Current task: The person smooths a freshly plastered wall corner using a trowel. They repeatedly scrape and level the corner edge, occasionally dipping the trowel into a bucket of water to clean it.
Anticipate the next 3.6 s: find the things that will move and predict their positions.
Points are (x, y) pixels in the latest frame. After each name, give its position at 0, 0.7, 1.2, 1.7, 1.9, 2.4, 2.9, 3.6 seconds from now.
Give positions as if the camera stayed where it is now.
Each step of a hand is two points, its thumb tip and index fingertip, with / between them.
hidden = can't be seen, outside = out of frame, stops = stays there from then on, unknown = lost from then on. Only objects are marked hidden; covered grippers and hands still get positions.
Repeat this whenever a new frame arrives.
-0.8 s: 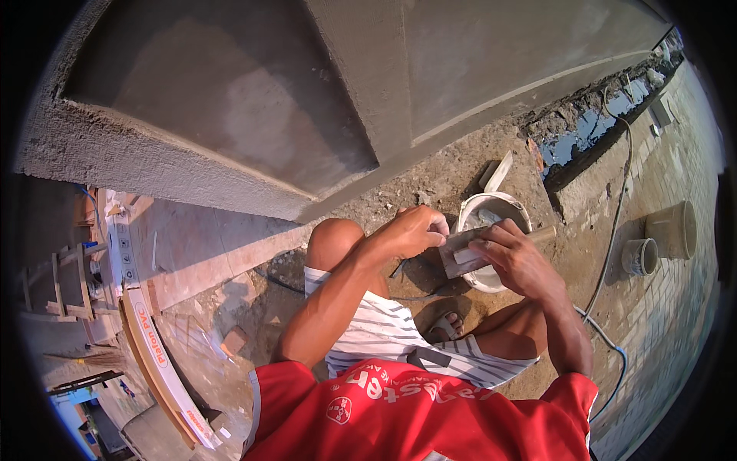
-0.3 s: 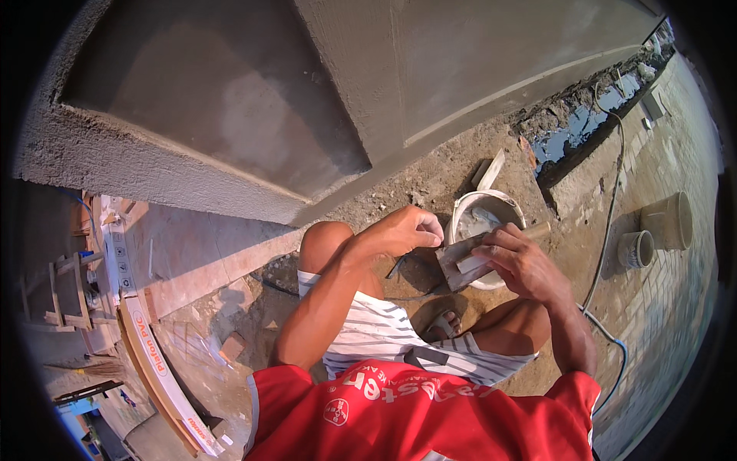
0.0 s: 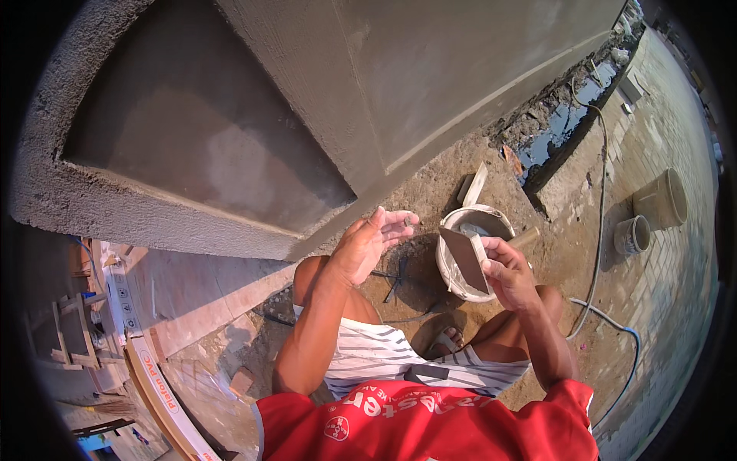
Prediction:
small rectangular plastering trowel: (466, 258) (446, 246) (442, 245) (381, 211) (373, 205) (363, 197) (376, 184) (371, 195)
left hand: (379, 209)/(409, 215) (390, 232)/(419, 219) (392, 231)/(382, 207) (330, 215)/(327, 207) (323, 217)/(321, 209) stops
right hand: (481, 265)/(473, 245) (463, 253)/(447, 240) (458, 252)/(441, 240) (382, 221)/(383, 206) (374, 216)/(374, 203) (368, 208)/(368, 194) (373, 196)/(378, 184) (373, 204)/(376, 191)

